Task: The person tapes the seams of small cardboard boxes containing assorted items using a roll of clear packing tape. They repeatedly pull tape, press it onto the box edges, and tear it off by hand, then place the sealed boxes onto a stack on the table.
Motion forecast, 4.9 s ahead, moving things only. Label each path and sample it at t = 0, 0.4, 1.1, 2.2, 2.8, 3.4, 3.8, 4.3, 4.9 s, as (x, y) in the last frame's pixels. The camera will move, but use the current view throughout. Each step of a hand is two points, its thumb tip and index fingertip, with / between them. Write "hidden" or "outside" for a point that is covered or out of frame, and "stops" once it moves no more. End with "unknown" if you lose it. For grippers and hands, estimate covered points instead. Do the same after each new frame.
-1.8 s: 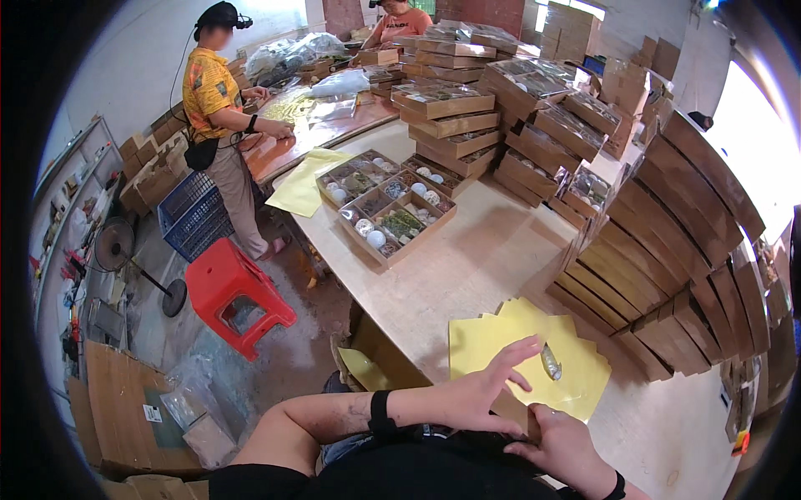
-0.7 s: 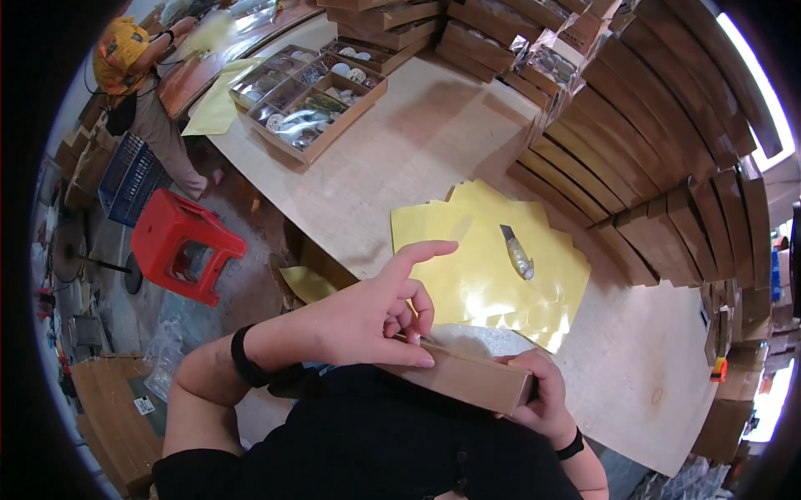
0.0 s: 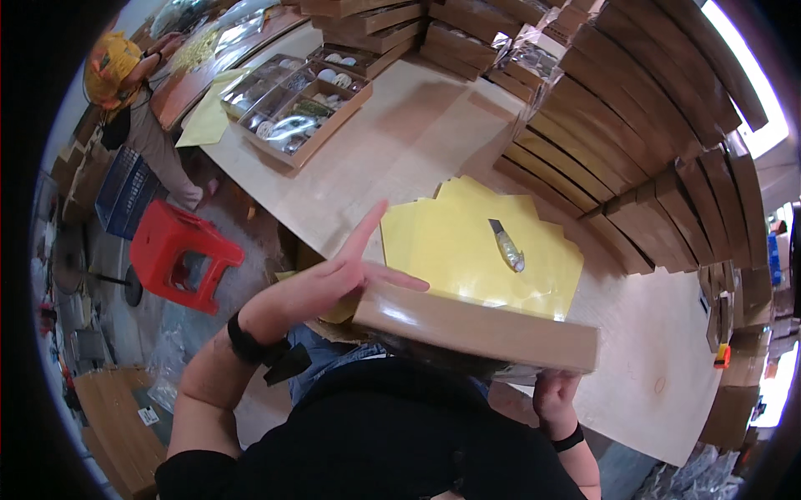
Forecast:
cardboard ornament box with clear lid: (473, 337) (464, 323) (486, 379) (487, 380) (488, 377) (490, 383) (486, 384) (471, 363) (644, 340)
left hand: (390, 312)/(384, 214) (400, 372)/(415, 271) (484, 314)/(492, 297) (510, 326)/(527, 316) (515, 320)/(523, 310) (453, 276)/(456, 269) (472, 363)/(477, 331) (494, 328)/(487, 344) (246, 133)/(229, 121)
right hand: (533, 380)/(548, 344) (539, 421)/(561, 296) (526, 434)/(544, 349) (520, 430)/(536, 339) (522, 428)/(539, 336) (524, 440)/(537, 361) (519, 435)/(535, 359) (501, 410)/(522, 346) (659, 366)/(655, 360)

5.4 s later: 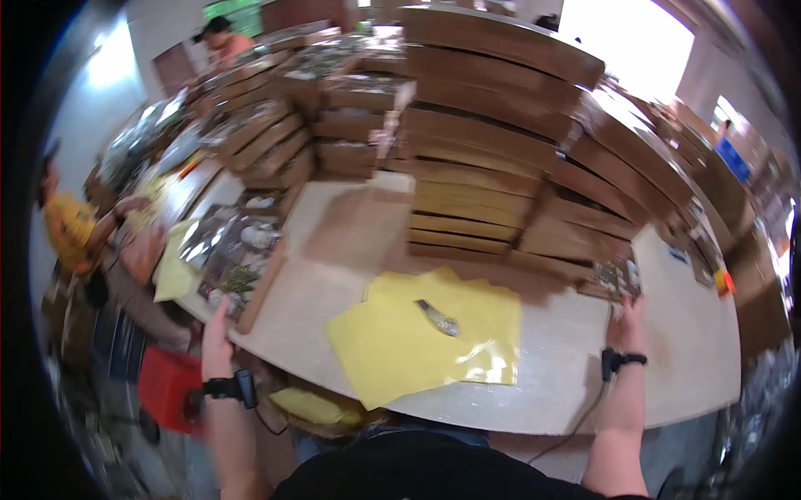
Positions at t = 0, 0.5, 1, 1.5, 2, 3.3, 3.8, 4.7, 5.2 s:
cardboard ornament box with clear lid: (240, 269) (410, 398) (435, 435) (431, 429) stops
small knife with tape-wrapped handle: (438, 319) (438, 319) (438, 319) (426, 344) (435, 359) (442, 347) (442, 336) (442, 327) (439, 328)
left hand: (229, 296)/(235, 295) (346, 430)/(335, 376) (372, 431)/(382, 400) (382, 386)/(379, 375) (400, 373)/(408, 361) (406, 370)/(413, 341) (401, 361)/(396, 307) (409, 339)/(417, 289) (421, 334)/(426, 282)
right hand: (624, 301)/(646, 291) (482, 434)/(479, 376) (505, 434)/(493, 417) (437, 357)/(427, 337) (453, 365)/(433, 357) (451, 350)/(439, 343) (452, 341)/(442, 332) (450, 331)/(441, 322) (446, 332)/(440, 323)

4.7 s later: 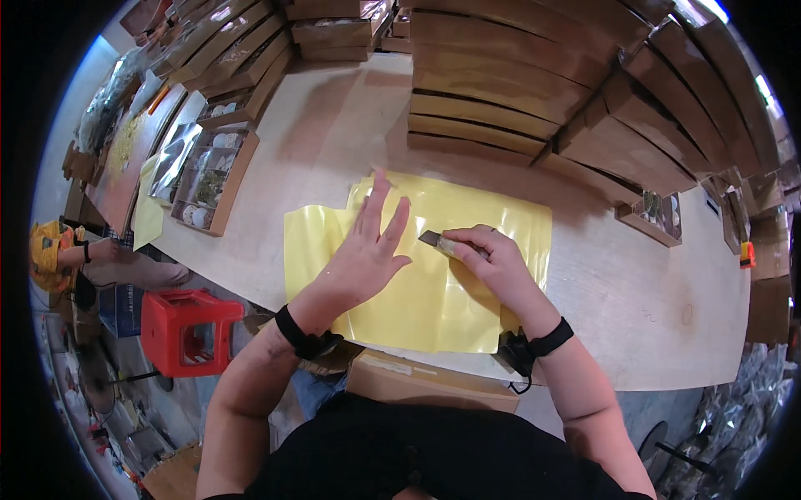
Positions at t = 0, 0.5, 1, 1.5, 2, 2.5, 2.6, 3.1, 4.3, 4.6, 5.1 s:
cardboard ornament box with clear lid: (432, 382) (432, 382) (432, 382) (432, 382) (432, 385) (406, 368) (407, 372) (435, 377) (452, 397) stops
clear round sticker: hidden (414, 145) hidden hidden hidden hidden hidden hidden (365, 147) (354, 153) (326, 230)
clear round sticker: hidden hidden hidden hidden hidden hidden hidden hidden (479, 223) (461, 210) (409, 227)
left hand: (405, 258)/(414, 198) (420, 253)/(427, 187) (326, 245)/(214, 162) (344, 351)/(211, 237) (389, 402)/(350, 313) (397, 385)/(341, 335) (393, 389)/(312, 308) (331, 405)/(254, 278) (392, 421)/(349, 148) (363, 410)/(337, 149) (376, 404)/(264, 200)
right hand: (458, 249)/(446, 236) (452, 251)/(444, 238) (419, 304)/(427, 235) (468, 300)/(473, 294) (445, 384)/(457, 366) (429, 391)/(442, 353) (429, 404)/(439, 362) (477, 424)/(491, 373) (466, 377)/(454, 345) (447, 363)/(442, 335) (550, 253)/(555, 245)

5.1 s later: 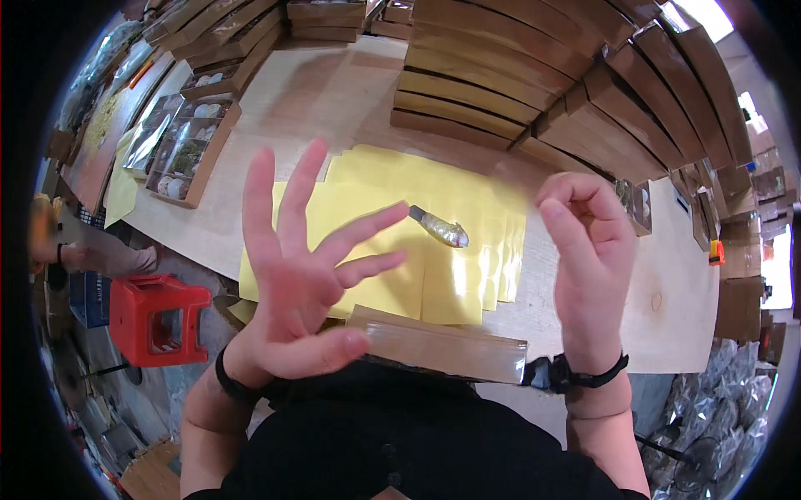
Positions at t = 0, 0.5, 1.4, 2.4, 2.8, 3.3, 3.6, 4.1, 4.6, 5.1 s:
cardboard ornament box with clear lid: (438, 346) (436, 345) (409, 331) (445, 381) (451, 384) (465, 296) (417, 395) (410, 395) (386, 358) (658, 262)
clear round sticker: (327, 174) (302, 229) (324, 204) (399, 215) hidden hidden hidden (378, 377) hidden hidden
clear round sticker: (410, 176) (372, 193) hidden hidden hidden hidden hidden hidden hidden hidden
left hand: (372, 358)/(261, 147) (400, 364)/(317, 233) (399, 355)/(332, 218) (391, 376)/(382, 230) (409, 345)/(386, 241) (353, 384)/(303, 240) (352, 427)/(370, 360) (383, 403)/(365, 371) (358, 310)/(373, 283) (176, 174)/(172, 182)
right hand: (536, 214)/(541, 207) (471, 315)/(471, 309) (446, 342)/(456, 305) (497, 415)/(519, 367) (490, 413)/(510, 366) (568, 353)/(552, 295) (482, 437)/(476, 320) (440, 436)/(441, 356) (438, 410)/(454, 332) (694, 307)/(682, 286)

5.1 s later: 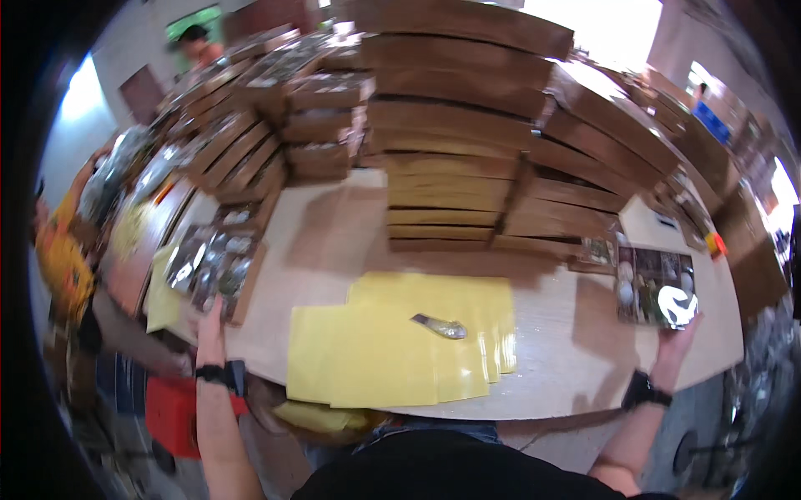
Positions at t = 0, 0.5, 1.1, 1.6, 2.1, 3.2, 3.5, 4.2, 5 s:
cardboard ornament box with clear lid: (655, 287) (616, 241) (614, 248) stops
cardboard ornament box with clear lid: (229, 275) (236, 345) (421, 369) (454, 410) (441, 429) (425, 421) stops
small knife with tape-wrapped handle: (441, 326) (441, 326) (441, 326) (441, 326) (441, 326) (423, 368) (422, 366) (427, 350) (429, 337)
left hand: (217, 295)/(213, 302) (216, 384)/(221, 381) (387, 419)/(354, 361) (394, 443)/(392, 405) (389, 442)/(387, 414) (405, 387)/(406, 369) (405, 385)/(404, 371) (397, 373)/(395, 341) (393, 366)/(380, 327)
right hand: (700, 310)/(685, 298) (640, 250)/(638, 257) (484, 352)/(494, 306) (516, 414)/(511, 384) (508, 440)/(496, 417) (436, 374)/(421, 368) (436, 373)/(419, 365) (441, 355)/(423, 344) (436, 339)/(426, 328)

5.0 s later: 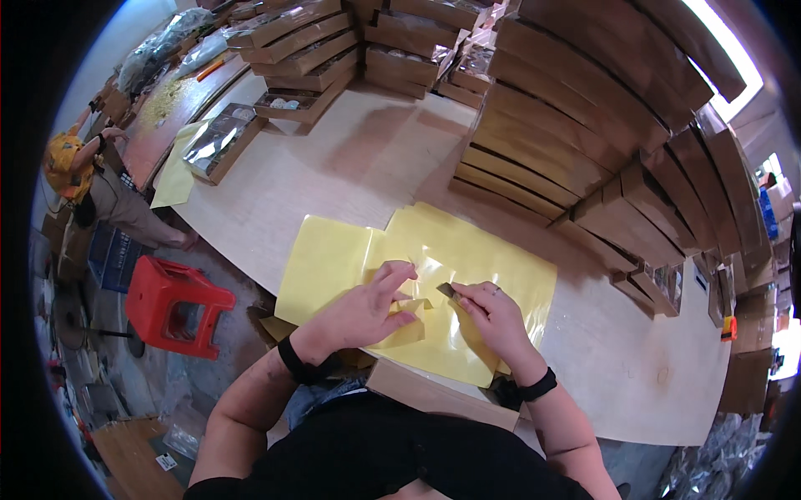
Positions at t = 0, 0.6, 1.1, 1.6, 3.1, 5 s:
small knife with tape-wrapped handle: (459, 297) (472, 306) (475, 302) (467, 297) (473, 300) (473, 300)
stack of yellow sticker sheets: (419, 290) (406, 283) (409, 277) (404, 275) (433, 285) (433, 285)
left hand: (412, 318)/(414, 271) (435, 311)/(471, 275) (433, 312)/(470, 285) (448, 284)/(482, 231) (371, 269)/(303, 165) (409, 389)/(403, 331)
right hand: (465, 303)/(458, 287) (474, 307)/(466, 297) (473, 301)/(471, 297) (472, 304)/(464, 292) (432, 351)/(459, 277) (456, 387)/(482, 337)

